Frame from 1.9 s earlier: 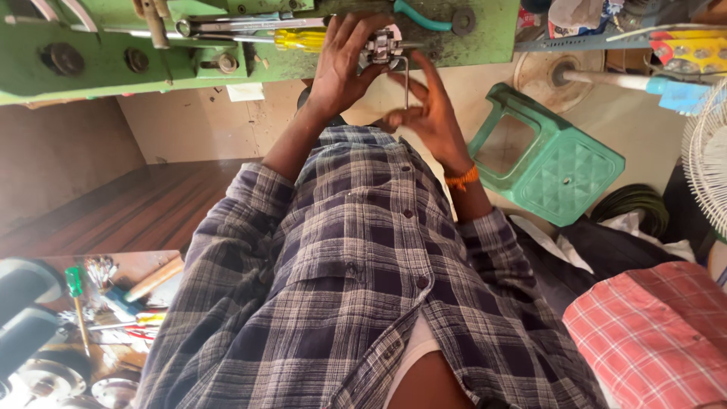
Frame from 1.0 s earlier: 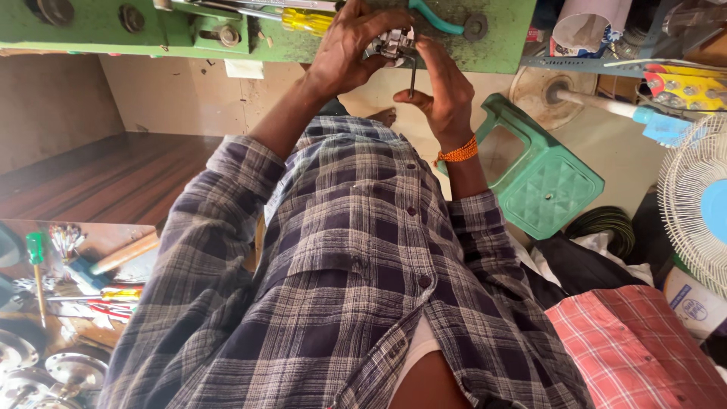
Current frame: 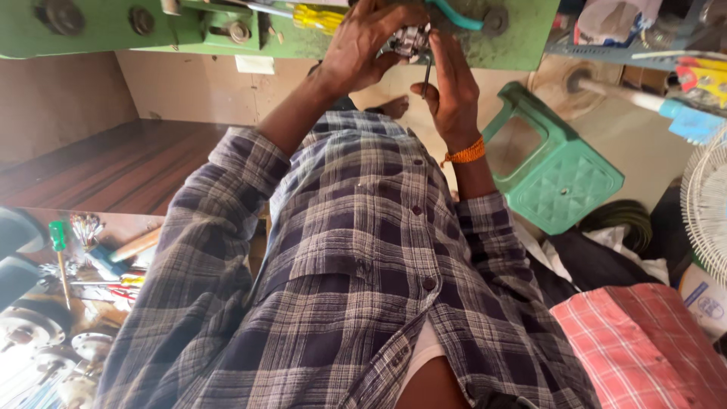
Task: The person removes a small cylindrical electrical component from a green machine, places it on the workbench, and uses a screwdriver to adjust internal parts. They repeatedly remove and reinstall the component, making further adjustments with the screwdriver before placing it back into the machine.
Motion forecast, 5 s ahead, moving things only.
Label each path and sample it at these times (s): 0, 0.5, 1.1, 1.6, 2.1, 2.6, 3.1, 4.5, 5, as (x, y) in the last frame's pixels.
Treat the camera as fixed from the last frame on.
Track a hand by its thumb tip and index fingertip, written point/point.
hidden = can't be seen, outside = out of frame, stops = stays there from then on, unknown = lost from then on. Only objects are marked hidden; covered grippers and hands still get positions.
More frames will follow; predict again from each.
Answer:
round metal component with shaft: (409, 40) (405, 33) (393, 20) (396, 25) (375, 14) hidden outside outside outside
metal hex key: (427, 74) (428, 66) (480, 16) hidden hidden hidden hidden hidden hidden
left hand: (405, 58)/(420, 18) (409, 64)/outside (394, 42)/outside (387, 54)/(415, 19) (392, 122)/(393, 121) outside (57, 53)/(58, 54) outside outside
right hand: (410, 81)/(437, 37) (423, 69)/(439, 54) (468, 15)/(476, 13) (444, 36)/(430, 26) (396, 55)/outside unknown

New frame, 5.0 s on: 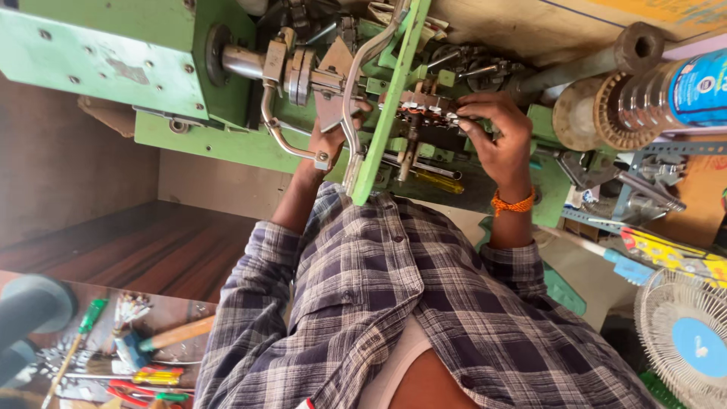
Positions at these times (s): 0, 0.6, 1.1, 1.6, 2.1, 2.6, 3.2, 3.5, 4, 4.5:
round metal component with shaft: (331, 83) (336, 79) (336, 75) (350, 76) (363, 71) (351, 69) (323, 78) (305, 79) (274, 66) hidden
left hand: (358, 126)/(360, 111) (376, 110)/(377, 98) (396, 106)/(403, 83) (406, 102)/(423, 103) (404, 100)/(393, 71) (390, 84)/(363, 48) (377, 104)/(373, 98) (354, 100)/(361, 103) (266, 87)/(260, 76) (297, 61)/(321, 51)
right hand: (459, 120)/(464, 108) (457, 112)/(470, 94) (425, 115)/(436, 82) (420, 107)/(430, 76) (410, 99)/(424, 66) (404, 98)/(412, 65) (631, 190)/(620, 184) (675, 242)/(662, 242) (628, 191)/(621, 192) (572, 270)/(572, 270)

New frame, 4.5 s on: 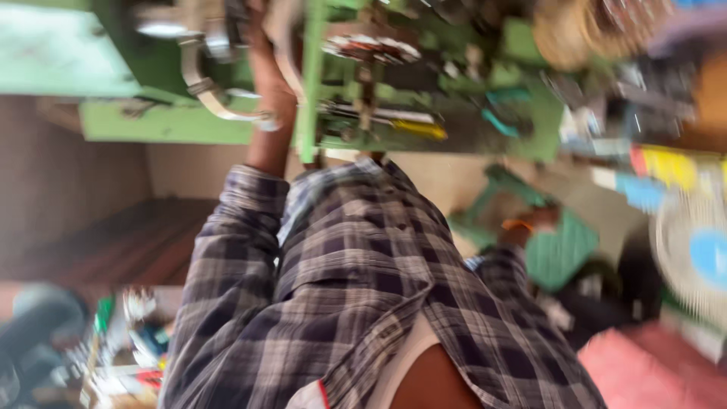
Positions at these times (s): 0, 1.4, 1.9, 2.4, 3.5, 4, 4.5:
round metal component with shaft: hidden (455, 163) (455, 135) (455, 135) (451, 147) (451, 148) (444, 163)
left hand: (258, 17)/outside (407, 152)/(420, 145) (369, 171)/(374, 170) (418, 166)/(417, 157) (441, 158)/(463, 133) (447, 163)/(469, 136) (449, 176)/(463, 148)
right hand: (585, 200)/(584, 200) (435, 170)/(448, 151) unknown

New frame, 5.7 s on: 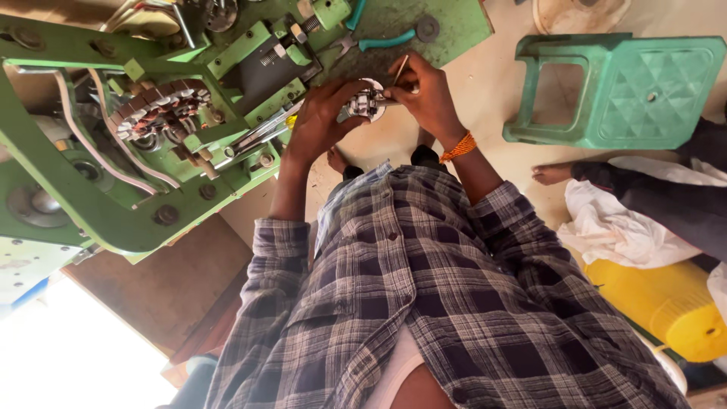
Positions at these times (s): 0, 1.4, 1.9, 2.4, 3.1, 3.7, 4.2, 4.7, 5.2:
round metal component with shaft: (367, 101) (363, 102) (373, 90) (362, 98) (358, 94) (358, 84) stops
metal hex key: (400, 70) hidden hidden (403, 103) (397, 87) hidden hidden hidden hidden
left hand: (368, 125)/(367, 82) (379, 108)/(362, 77) (385, 100)/(366, 72) (360, 73)/(365, 72) (356, 69)/(360, 69) (343, 59)/(333, 49) (332, 40)/outside (329, 32)/(330, 6) (328, 63)/(320, 58)
right hand: (386, 89)/(394, 69) (351, 58)/(348, 44) (401, 75)/(388, 52) (385, 94)/(383, 98) (375, 88)/(377, 90) (388, 23)/(385, 18) (384, 26)/(375, 20) (410, 21)/(403, 15) (396, 31)/(391, 27)

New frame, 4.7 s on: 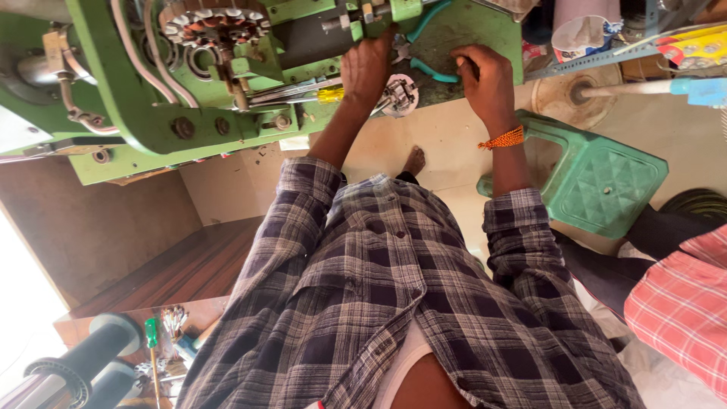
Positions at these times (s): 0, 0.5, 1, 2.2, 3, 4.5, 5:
round metal component with shaft: (398, 95) (398, 95) (398, 95) (394, 100) (402, 99) (415, 97) (418, 97)
metal hex key: hidden hidden hidden (434, 105) (430, 187) (435, 126) (428, 118)
left hand: (381, 40)/(392, 18) (379, 66)/(375, 59) (397, 127)/(402, 98) (405, 79)/(397, 80) (391, 114)/(408, 94) (412, 108)/(420, 89) (416, 110)/(424, 90)
right hand: (460, 59)/(456, 51) (451, 62)/(447, 57) (405, 135)/(410, 123) (411, 99)/(414, 103) (430, 162)/(422, 153) (421, 118)/(429, 117) (422, 114)/(432, 113)

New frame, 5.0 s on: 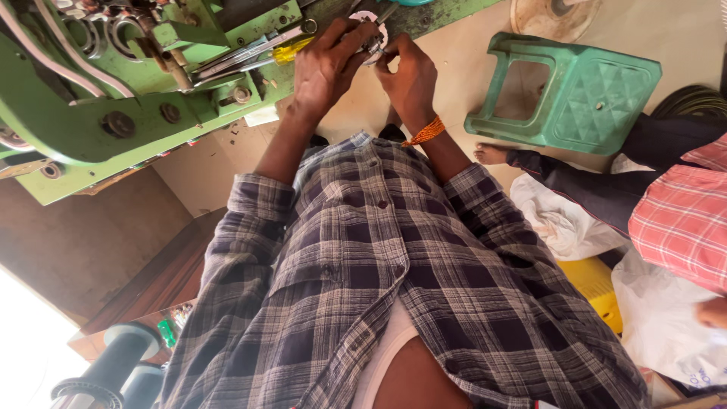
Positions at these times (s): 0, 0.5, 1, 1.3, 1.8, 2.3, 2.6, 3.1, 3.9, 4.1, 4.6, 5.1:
round metal component with shaft: (368, 36) (372, 40) (369, 33) (362, 34) (366, 38) (365, 63) (367, 59) (362, 47) (349, 48) (353, 45) (357, 40) (364, 36)
metal hex key: (386, 59) (388, 63) hidden hidden hidden hidden hidden (413, 48) (381, 108) (383, 95) (388, 61) (387, 56)
left hand: (370, 52)/(373, 27) (364, 59)/(375, 26) (383, 52)/(376, 24) (372, 54)/(369, 26) (375, 54)/(359, 19) (366, 79)/(368, 40) (369, 80)/(370, 40) (375, 59)/(354, 32) (343, 69)/(355, 39) (345, 61)/(355, 37) (352, 60)/(358, 30) (364, 53)/(369, 24)
right hand: (379, 56)/(389, 53) (381, 57)/(388, 53) (387, 46)/(384, 44) (376, 30)/(380, 35) (380, 36)/(380, 41) (383, 44)/(380, 38) (377, 42)/(379, 38) (396, 51)/(397, 50) (376, 111)/(371, 109) (372, 153)/(365, 147) (380, 56)/(384, 52) (381, 52)/(387, 51)

